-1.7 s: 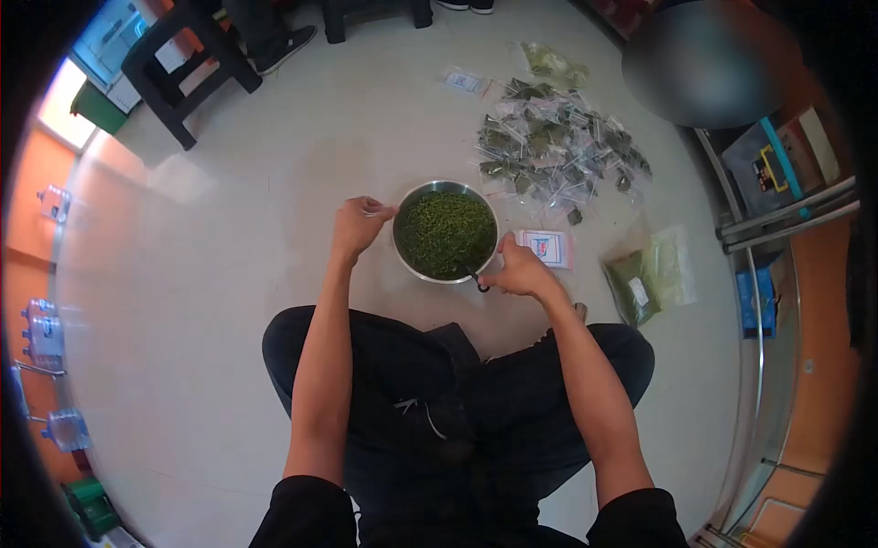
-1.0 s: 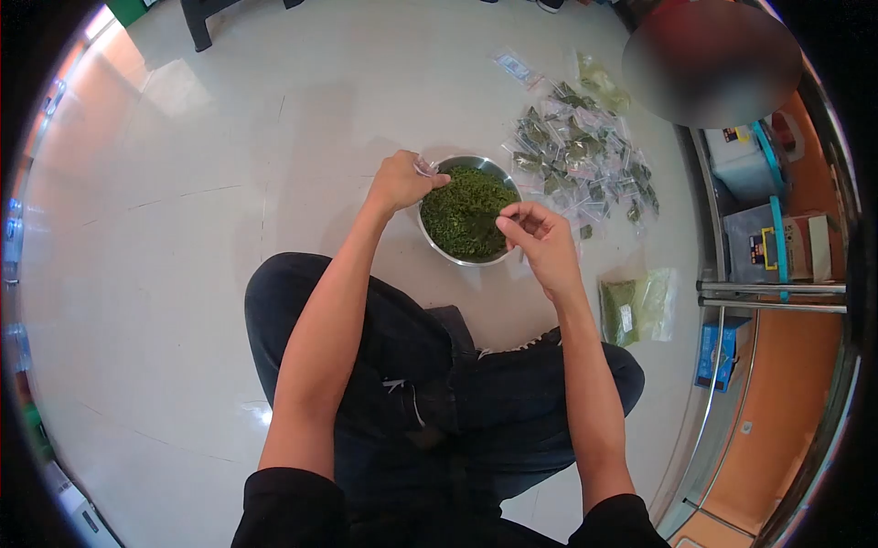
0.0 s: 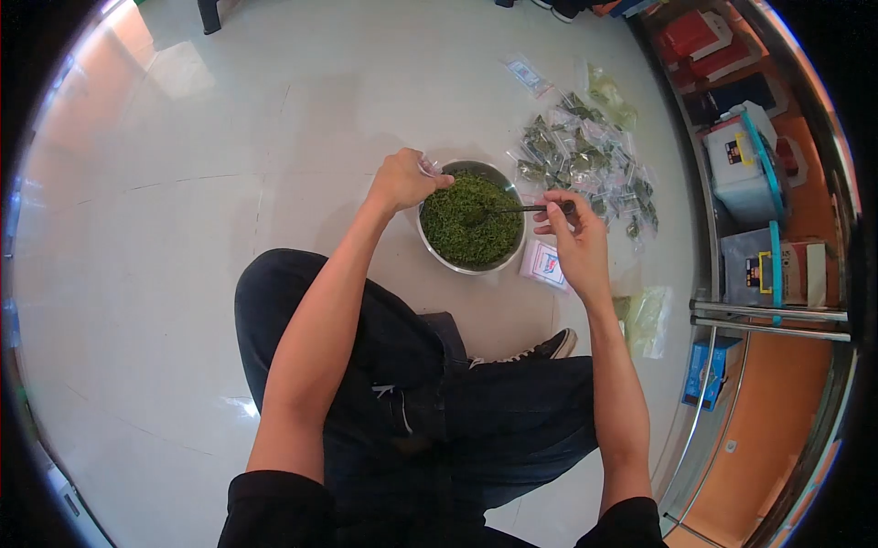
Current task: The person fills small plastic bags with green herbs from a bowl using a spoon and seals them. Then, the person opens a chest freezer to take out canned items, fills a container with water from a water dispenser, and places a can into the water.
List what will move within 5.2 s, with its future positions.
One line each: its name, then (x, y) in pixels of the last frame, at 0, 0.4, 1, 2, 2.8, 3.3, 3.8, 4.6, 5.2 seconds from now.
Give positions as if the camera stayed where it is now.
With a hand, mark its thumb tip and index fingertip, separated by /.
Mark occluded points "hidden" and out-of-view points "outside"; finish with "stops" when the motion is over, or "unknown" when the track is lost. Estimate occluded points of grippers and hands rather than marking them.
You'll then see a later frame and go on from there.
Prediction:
black long-handled spoon: (516, 210) (537, 203) (574, 190) (575, 188) (536, 204) (580, 208) stops
small clear zip bag: (429, 166) (431, 165) (472, 182) (469, 169) (463, 147) (540, 220) (542, 222) (535, 237) (545, 235)
left hand: (451, 182)/(429, 178) (450, 180)/(426, 173) (484, 203)/(468, 176) (502, 193)/(471, 164) (481, 145)/(470, 122) (544, 244)/(545, 206) (536, 207)/(533, 194) (540, 225)/(537, 217) (538, 207)/(541, 209)
right hand: (548, 204)/(543, 197) (579, 193)/(570, 189) (630, 191)/(619, 184) (636, 206)/(629, 197) (548, 199)/(548, 194) (574, 222)/(567, 217) (575, 230)/(572, 224) (559, 233)/(558, 226) (569, 229)/(566, 229)

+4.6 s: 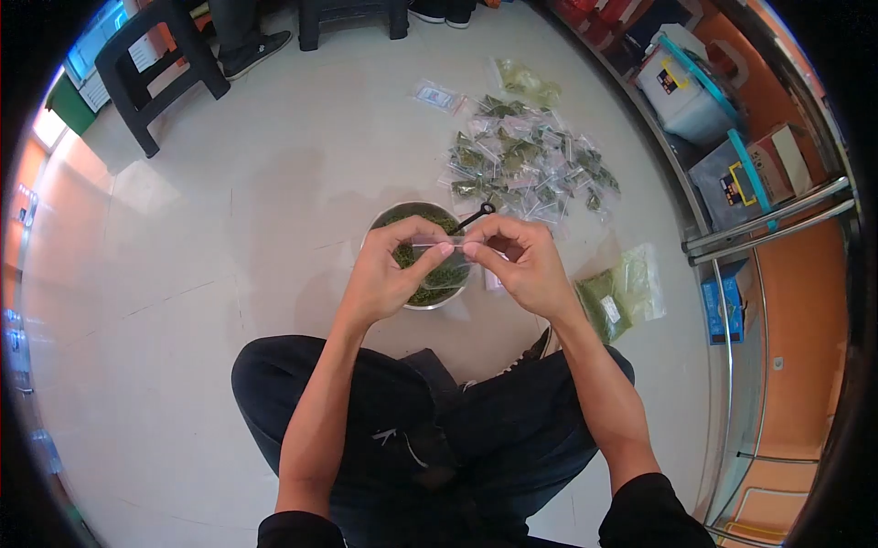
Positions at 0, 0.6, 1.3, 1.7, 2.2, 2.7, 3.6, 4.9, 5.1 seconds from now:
pack of empty zip bags: (494, 279) (494, 279) (494, 279) (494, 279) (512, 272) (531, 284) (557, 285) (523, 281) (523, 279)
left hand: (447, 250)/(444, 243) (437, 236)/(443, 236) (339, 182)/(343, 162) (350, 179)/(363, 169) (344, 184)/(363, 178) (545, 318)/(548, 262) (543, 289)/(510, 252) (518, 293)/(494, 259) (519, 292)/(495, 259)
right hand: (467, 251)/(465, 244) (477, 243)/(476, 243) (557, 184)/(552, 199) (545, 266)/(544, 258) (531, 262)/(530, 258) (534, 259)/(534, 256) (535, 276)/(525, 260) (530, 270)/(526, 260) (528, 272)/(522, 260)

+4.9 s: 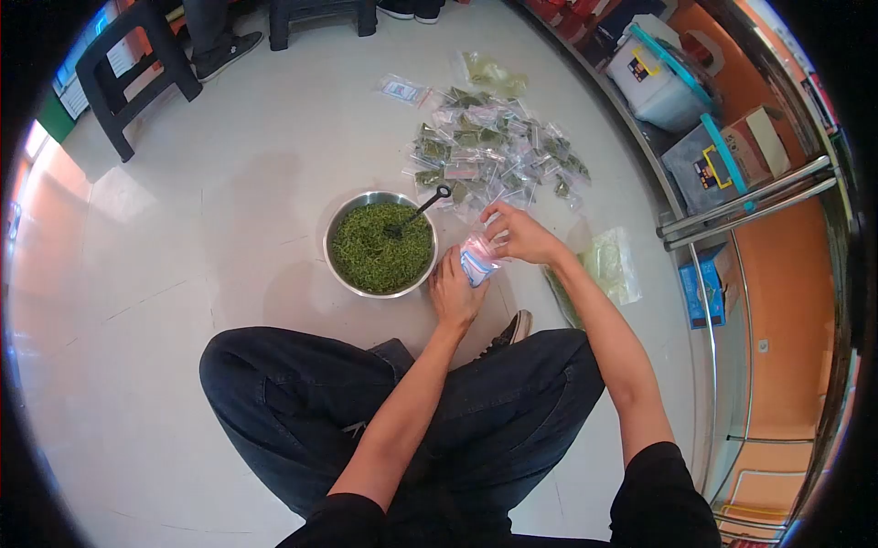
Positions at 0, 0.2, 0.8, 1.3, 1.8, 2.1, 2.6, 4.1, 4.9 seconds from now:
pack of empty zip bags: (477, 259) (479, 258) (481, 261) (493, 255) (530, 221) (503, 253) (480, 265) (539, 322) (627, 333)
small clear zip bag: hidden hidden hidden hidden hidden hidden hidden (554, 264) (446, 271)
left hand: (485, 279)/(458, 246) (486, 279)/(459, 246) (484, 282)/(462, 248) (487, 285)/(463, 247) (483, 285)/(453, 246) (491, 297)/(452, 248) (484, 297)/(458, 252) (489, 288)/(488, 268) (408, 273)/(421, 262)
right hand: (494, 254)/(490, 245) (493, 257)/(487, 246) (486, 263)/(473, 240) (500, 250)/(495, 248) (541, 215)/(540, 218) (510, 242)/(511, 244) (470, 258)/(475, 249) (545, 273)/(532, 255) (472, 249)/(453, 224)

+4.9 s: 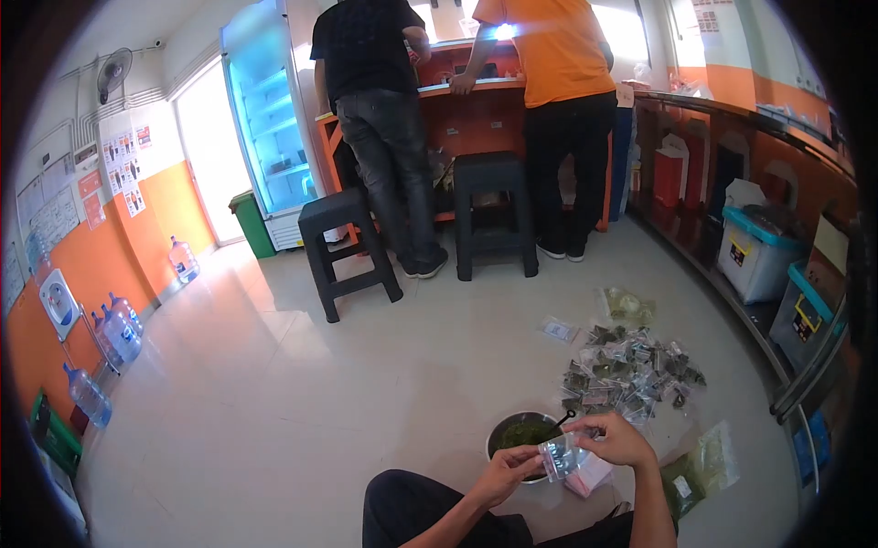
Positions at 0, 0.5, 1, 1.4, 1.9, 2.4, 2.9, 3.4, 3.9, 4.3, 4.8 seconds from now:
small clear zip bag: (558, 456) (525, 446) (519, 440) (518, 446) (527, 433) (517, 444) (533, 436) (525, 455) (523, 455) (488, 429) (490, 433)
left hand: (537, 456)/(546, 452) (524, 447)/(527, 447) (526, 448)/(526, 449) (528, 451)/(525, 456) (518, 450)/(514, 465) (528, 462)/(519, 471) (525, 458)/(517, 447) (519, 458)/(525, 444) (520, 463)/(528, 444) (505, 423)/(493, 425) (504, 436)/(490, 438)
right hand: (574, 443)/(565, 429) (530, 463)/(536, 448) (538, 452)/(536, 448) (533, 455)/(535, 453) (531, 451)/(533, 441) (531, 462)/(522, 454) (535, 448)/(533, 430) (516, 470)/(514, 459) (512, 472)/(512, 464) (561, 423)/(567, 403) (578, 426)/(594, 410)

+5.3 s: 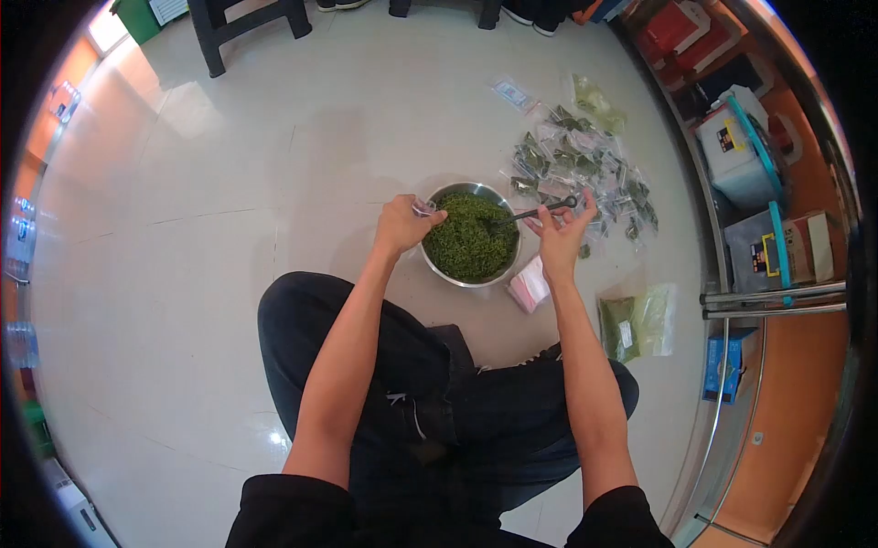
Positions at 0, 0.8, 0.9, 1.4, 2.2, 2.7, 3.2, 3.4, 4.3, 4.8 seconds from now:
black long-handled spoon: (530, 214) (535, 214) (538, 212) (528, 206) (542, 203) (509, 220) (541, 212) (519, 224) (529, 239) (529, 239)
small clear zip bag: (424, 208) (431, 205) (440, 208) (467, 221) (459, 208) (462, 214) (442, 201) (443, 201) (610, 317) (798, 490)
left hand: (444, 215)/(422, 214) (442, 213)/(423, 204) (446, 219)/(431, 204) (467, 236)/(459, 209) (483, 226)/(461, 203) (482, 230)/(463, 203) (464, 194)/(445, 180) (457, 191)/(450, 183) (629, 306)/(624, 286) unknown
right hand: (541, 210)/(561, 197) (557, 210)/(558, 208) (563, 209)/(563, 208) (553, 199)/(554, 195) (563, 206)/(567, 197) (520, 223)/(518, 219) (563, 210)/(565, 206) (540, 218)/(549, 216) (643, 306)/(641, 301) unknown

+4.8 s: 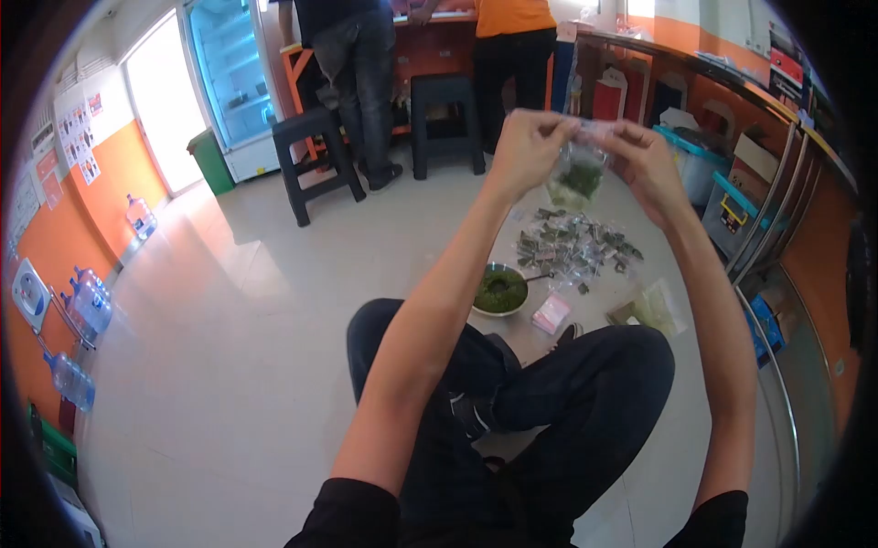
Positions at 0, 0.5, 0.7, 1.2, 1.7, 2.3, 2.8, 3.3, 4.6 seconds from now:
small clear zip bag: (579, 167) (571, 197) (573, 220) hidden hidden hidden hidden hidden hidden
left hand: (573, 125)/(577, 129) (567, 169)/(568, 173) (565, 209)/(563, 213) (394, 172)/(398, 182) (300, 161)/(291, 192) (221, 153)/(222, 163) (321, 90)/(313, 100) (395, 49)/(389, 59) (375, 3)/(384, 3)
right hand: (599, 136)/(591, 134) (579, 170)/(576, 175) (582, 210)/(580, 215) (598, 264)/(602, 258) (641, 191)/(644, 215) (421, 0)/(420, 7) (448, 57)/(444, 72) (534, 56)/(531, 63) (527, 54)/(525, 59)

